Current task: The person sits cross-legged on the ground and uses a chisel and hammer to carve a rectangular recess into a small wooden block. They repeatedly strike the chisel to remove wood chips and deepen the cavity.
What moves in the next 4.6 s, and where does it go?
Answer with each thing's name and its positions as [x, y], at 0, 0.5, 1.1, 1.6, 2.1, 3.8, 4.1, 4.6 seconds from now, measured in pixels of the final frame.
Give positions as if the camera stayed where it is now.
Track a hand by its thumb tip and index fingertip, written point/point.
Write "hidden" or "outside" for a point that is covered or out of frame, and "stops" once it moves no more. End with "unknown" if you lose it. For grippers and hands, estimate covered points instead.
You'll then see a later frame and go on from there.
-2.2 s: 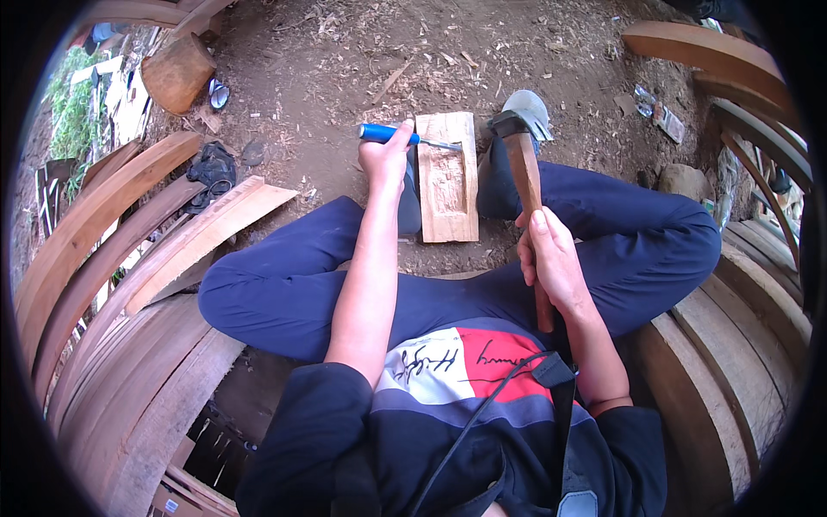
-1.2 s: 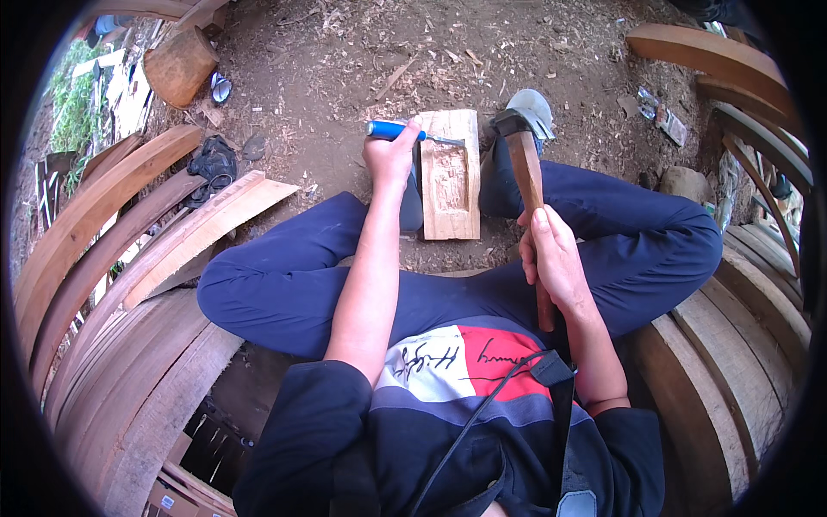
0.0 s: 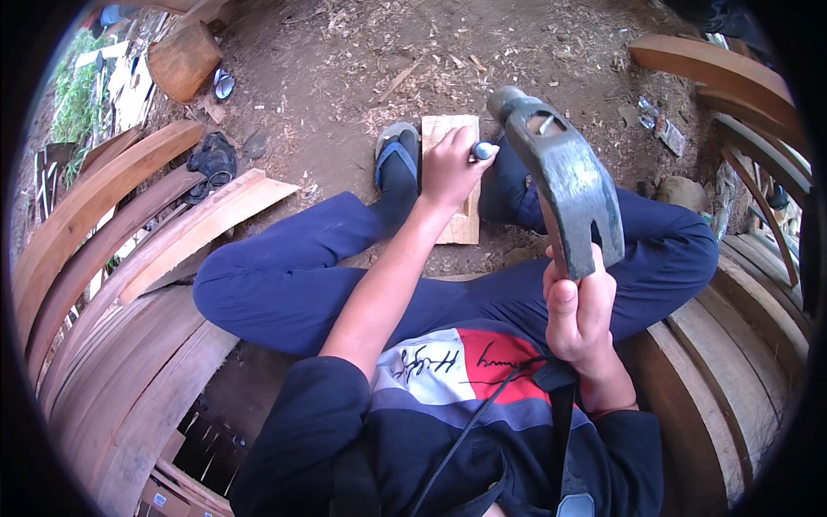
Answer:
blue-handled chisel: [478, 153] [397, 123] [426, 123] [430, 126] [432, 125] [437, 127] [432, 127] [442, 128]
claw hammer with wooden handle: [563, 226] [546, 201] [535, 203] stops
left hand: [491, 151]/[468, 142] [409, 115]/[375, 98] [444, 125]/[424, 103] [448, 131]/[427, 105] [449, 132]/[429, 108] [455, 133]/[439, 120] [451, 131]/[434, 119] [456, 134]/[441, 122]
right hand: [552, 272]/[547, 241] [548, 221]/[530, 234] [538, 222]/[521, 237] [541, 221]/[522, 236] [541, 221]/[522, 236] [537, 223]/[520, 236] [537, 223]/[518, 237] [533, 231]/[521, 238]

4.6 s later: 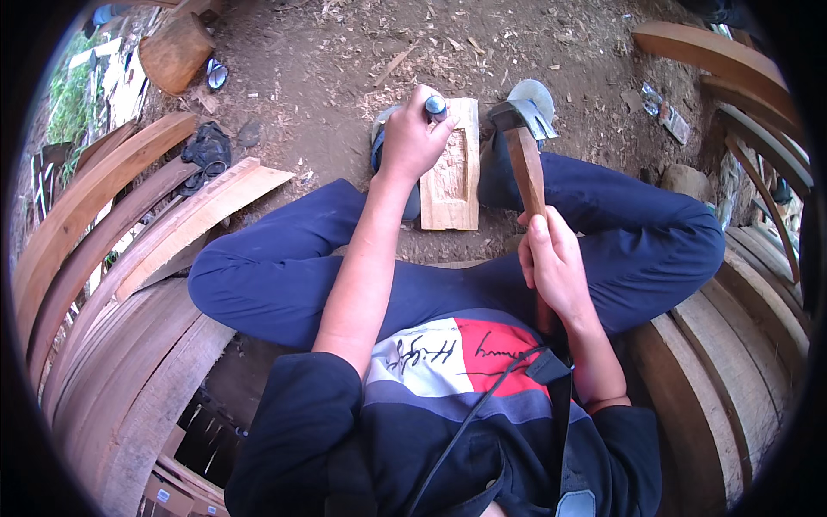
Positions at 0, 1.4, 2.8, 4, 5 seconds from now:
blue-handled chisel: [438, 111] [447, 114] [418, 79] [419, 94] [415, 96]
claw hammer with wooden handle: [531, 190] [480, 173] [555, 159] [537, 165] hidden
left hand: [453, 116]/[437, 105] [457, 125]/[437, 108] [432, 45]/[420, 53] [438, 77]/[420, 85] [428, 75]/[414, 86]
right hand: [534, 217]/[522, 225] [495, 206]/[506, 196] [552, 187]/[534, 201] [540, 182]/[521, 200] unknown

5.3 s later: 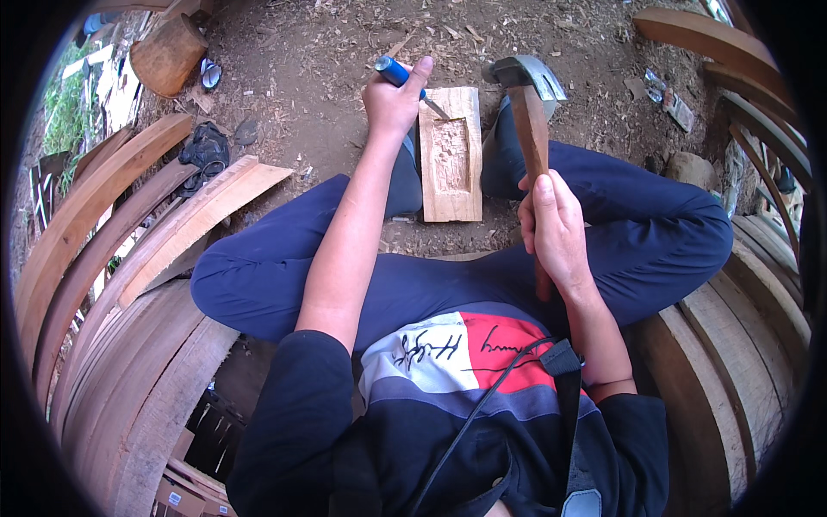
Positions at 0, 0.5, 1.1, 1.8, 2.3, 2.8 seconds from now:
blue-handled chisel: [413, 87] [421, 88] [416, 90] [416, 90] [417, 91] [462, 105]
claw hammer with wooden handle: hidden [531, 155] [533, 155] [531, 154] [529, 156] [593, 215]
left hand: [426, 64]/[411, 76] [441, 67]/[420, 80] [439, 69]/[420, 85] [443, 67]/[423, 89] [445, 71]/[423, 92] [491, 110]/[459, 103]

